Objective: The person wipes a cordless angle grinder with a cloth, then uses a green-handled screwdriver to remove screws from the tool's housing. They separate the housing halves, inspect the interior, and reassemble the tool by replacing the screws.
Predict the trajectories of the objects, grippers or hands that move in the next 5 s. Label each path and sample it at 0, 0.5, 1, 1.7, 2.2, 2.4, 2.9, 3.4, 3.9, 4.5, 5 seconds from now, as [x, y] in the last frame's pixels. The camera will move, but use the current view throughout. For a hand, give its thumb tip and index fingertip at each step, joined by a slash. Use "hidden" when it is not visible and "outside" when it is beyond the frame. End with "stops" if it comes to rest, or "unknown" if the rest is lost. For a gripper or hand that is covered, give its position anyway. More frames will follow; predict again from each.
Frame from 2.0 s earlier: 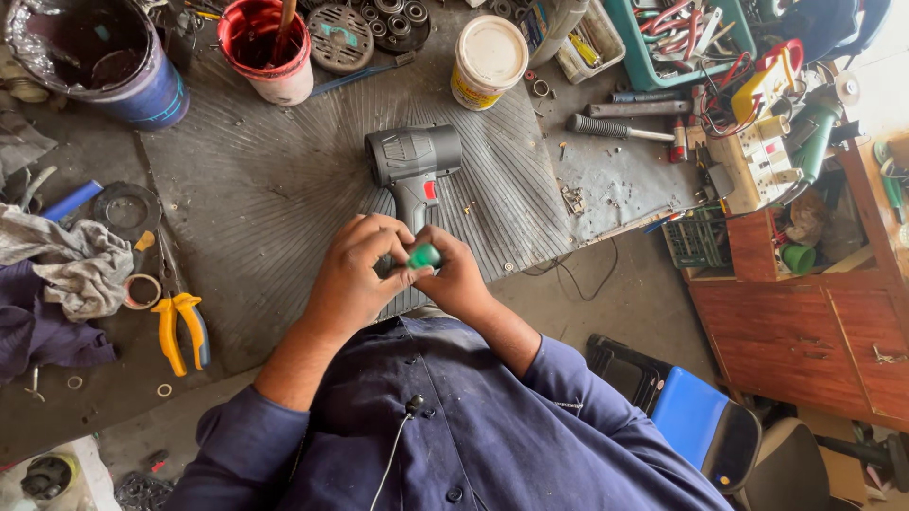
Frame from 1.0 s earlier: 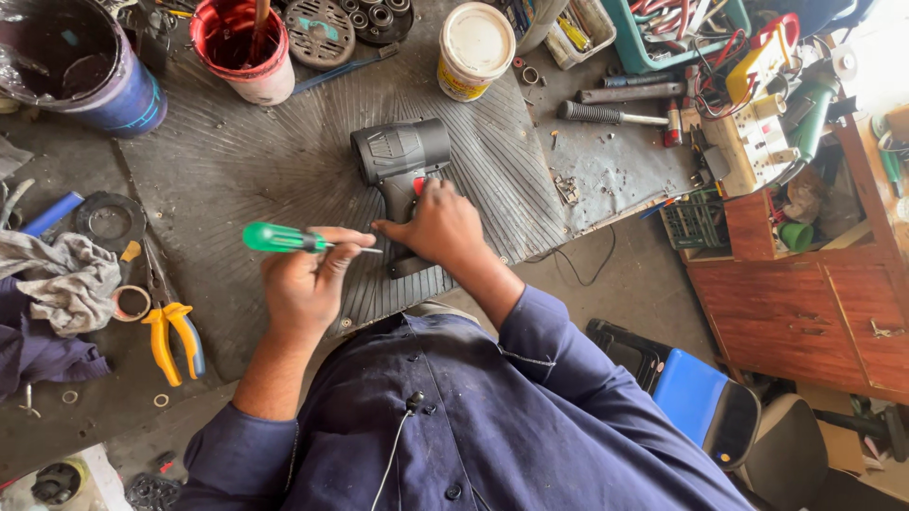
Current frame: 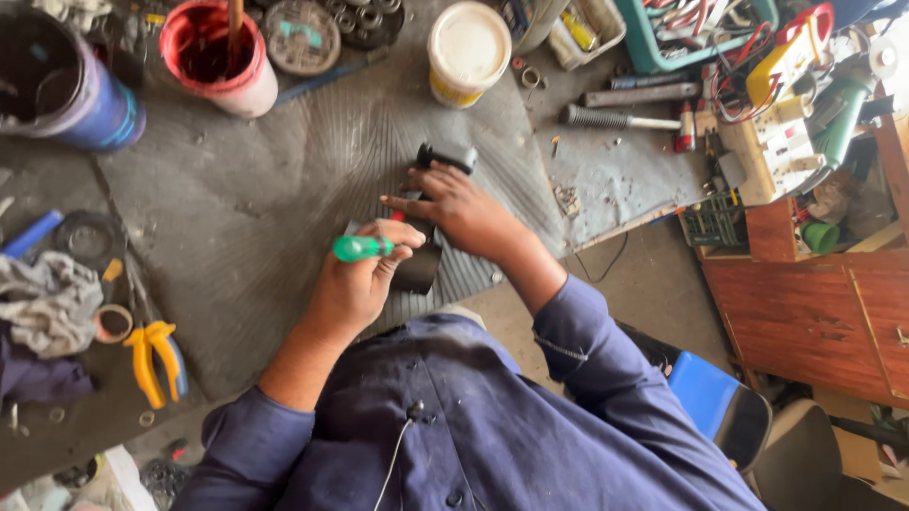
green-handled screwdriver: [381, 247] [462, 220] [447, 235] [463, 243] [474, 236] [472, 236] [471, 245] [478, 241] [488, 236] [471, 236] [457, 217]
left hand: [408, 243]/[412, 238] [439, 232]/[447, 224] [419, 222]/[431, 202] [510, 250]/[493, 220] [495, 241]/[508, 213] [518, 253]/[506, 216] [524, 271]/[498, 223] [525, 253]/[481, 229] [535, 267]/[501, 207] [499, 265]/[487, 216] [478, 242]/[472, 226]
right hand: [427, 217]/[386, 199] [486, 183]/[443, 172] [456, 224]/[472, 248] [459, 277]/[453, 225] [478, 263]/[461, 228] [456, 248]/[456, 229] [454, 253]/[466, 236] [464, 256]/[475, 236] [465, 254]/[465, 235] [461, 250]/[453, 241] [456, 245]/[451, 234]

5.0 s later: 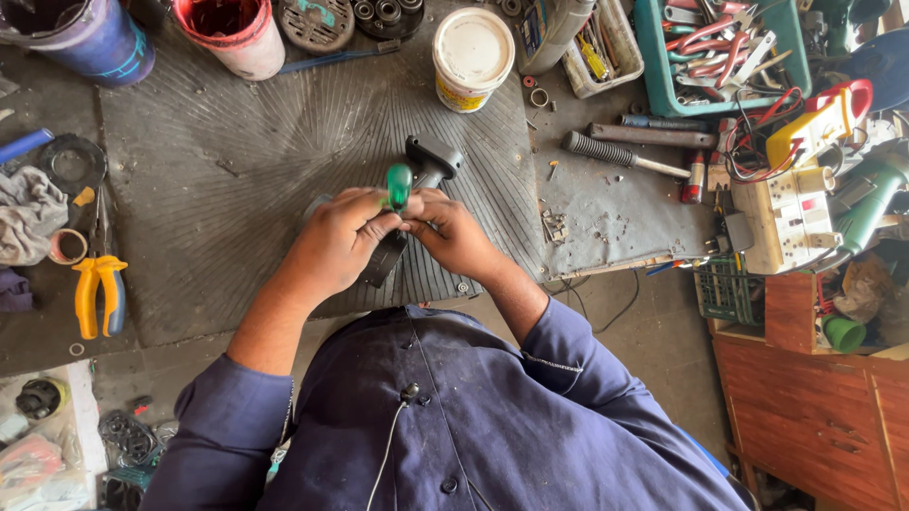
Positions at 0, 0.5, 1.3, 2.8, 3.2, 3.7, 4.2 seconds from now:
grey cordless power tool with red trigger: [395, 220] [395, 220] [380, 219] [350, 230] [333, 238] [368, 221] [393, 214]
green-handled screwdriver: [398, 197] [372, 197] [324, 288] hidden [278, 270] [288, 256] [321, 233]
left hand: [405, 222]/[405, 205] [390, 213]/[384, 202] [335, 289]/[342, 280] [294, 262]/[312, 240] [189, 245]/[196, 226] [306, 273]/[267, 235] [336, 235]/[306, 207]
right hand: [400, 231]/[397, 217] [402, 224]/[396, 213] [404, 238]/[398, 229] [231, 294]/[259, 302] [235, 301]/[260, 250] [300, 273]/[310, 241] [337, 256]/[342, 245]

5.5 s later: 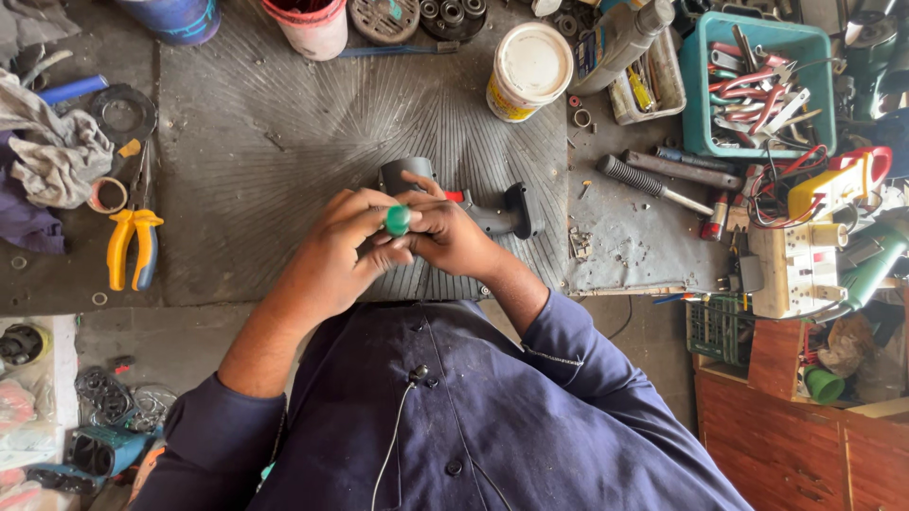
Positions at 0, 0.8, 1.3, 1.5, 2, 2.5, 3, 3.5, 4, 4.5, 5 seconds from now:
green-handled screwdriver: [398, 221] [323, 204] [280, 150] [304, 142] [372, 125] [362, 120] [349, 113] [333, 103] [321, 95] [328, 78] [357, 84]
left hand: [412, 252]/[407, 218] [364, 222]/[357, 213] [331, 161]/[328, 159] [349, 154]/[343, 152] [370, 149]/[364, 139] [332, 130]/[382, 101] [351, 127]/[346, 29] [360, 117]/[358, 71] [355, 107]/[356, 51] [358, 92]/[366, 52] [378, 96]/[379, 54]
right hand: [393, 251]/[381, 236] [403, 230]/[391, 213] [418, 200]/[408, 175] [415, 193]/[407, 166] [384, 178]/[385, 133] [378, 165]/[367, 143] [409, 151]/[393, 121] [415, 148]/[399, 128] [423, 152]/[403, 129] [426, 151]/[408, 131] [434, 155]/[416, 140]

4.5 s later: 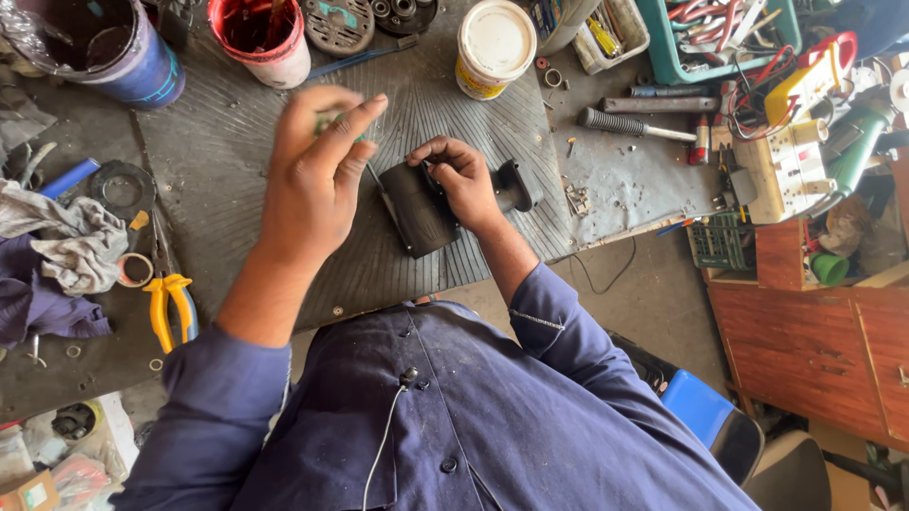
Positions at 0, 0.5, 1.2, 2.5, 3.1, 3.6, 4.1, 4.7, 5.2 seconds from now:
green-handled screwdriver: [348, 138] [357, 140] [380, 148] [364, 151] [542, 78] [563, 131] stops
left hand: [372, 138]/[374, 104] [390, 138]/[382, 100] [440, 167]/[389, 100] [416, 169]/[393, 158] [401, 188]/[392, 183] [481, 87]/[470, 80] unknown
right hand: [428, 162]/[408, 148] [435, 163]/[416, 153] [423, 181]/[416, 162] [387, 197]/[385, 182] [494, 136]/[486, 119] [580, 180]/[587, 162] [565, 184]/[573, 160] [511, 206]/[525, 159] [519, 214]/[505, 183]

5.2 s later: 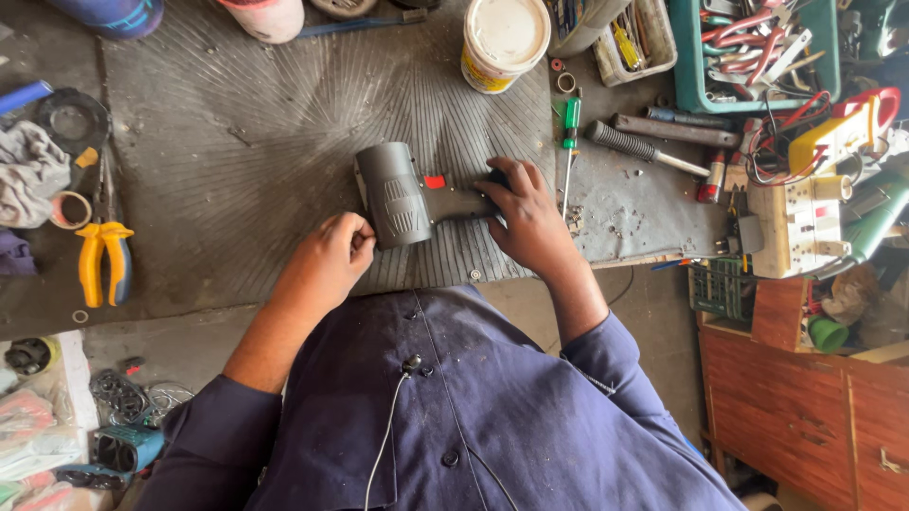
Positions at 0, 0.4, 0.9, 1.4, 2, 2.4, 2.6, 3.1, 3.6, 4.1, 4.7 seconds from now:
grey cordless power tool with red trigger: [426, 200] [429, 200] [430, 201] [429, 198] [429, 201] [431, 200] [420, 212] [403, 170] [402, 167] [379, 145] [331, 137]
left hand: [372, 241]/[363, 234] [373, 235]/[364, 232] [376, 234]/[366, 231] [377, 233]/[374, 242] [520, 47]/[506, 33] unknown
right hand: [491, 221]/[479, 183] [478, 229]/[483, 187] [482, 229]/[487, 186] [484, 227]/[488, 185] [490, 230]/[487, 186] [489, 224]/[483, 183] [471, 244]/[473, 204] [442, 187]/[439, 180] [472, 146]/[477, 104] [541, 134]/[522, 115] [519, 220]/[523, 215]

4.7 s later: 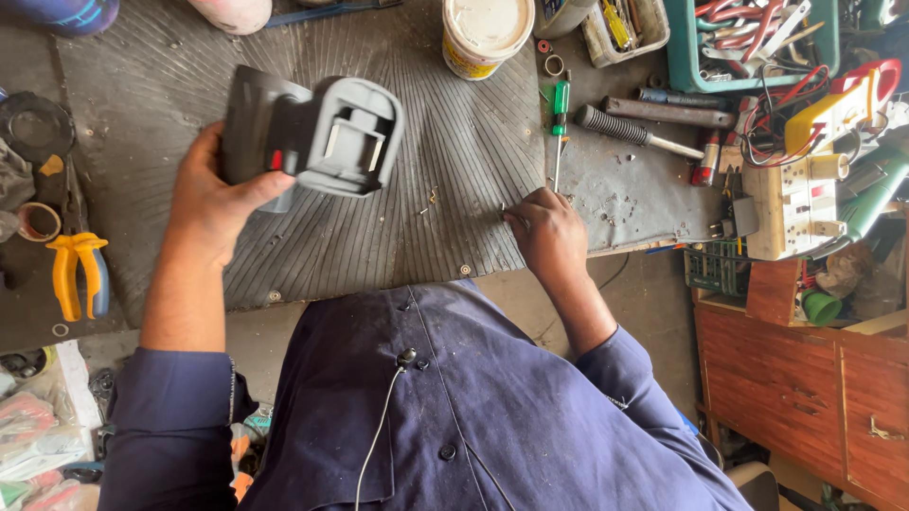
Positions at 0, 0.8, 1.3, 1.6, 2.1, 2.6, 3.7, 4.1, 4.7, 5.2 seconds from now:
grey cordless power tool with red trigger: [305, 138] [273, 181] [269, 189] [269, 189] [269, 189] [269, 189] [243, 181] [250, 184] [277, 206] [285, 207]
left hand: [287, 180]/[256, 123] [267, 210]/[270, 225] [373, 145]/[348, 123] [372, 145]/[362, 122] unknown
right hand: [507, 218]/[511, 213] [502, 215]/[505, 209] [417, 229]/[417, 221] [427, 218]/[425, 217] [441, 215]/[436, 215] [438, 208]/[430, 203] [179, 267]/[175, 163] [206, 272]/[190, 154] [230, 301]/[234, 191] [232, 304]/[243, 193]

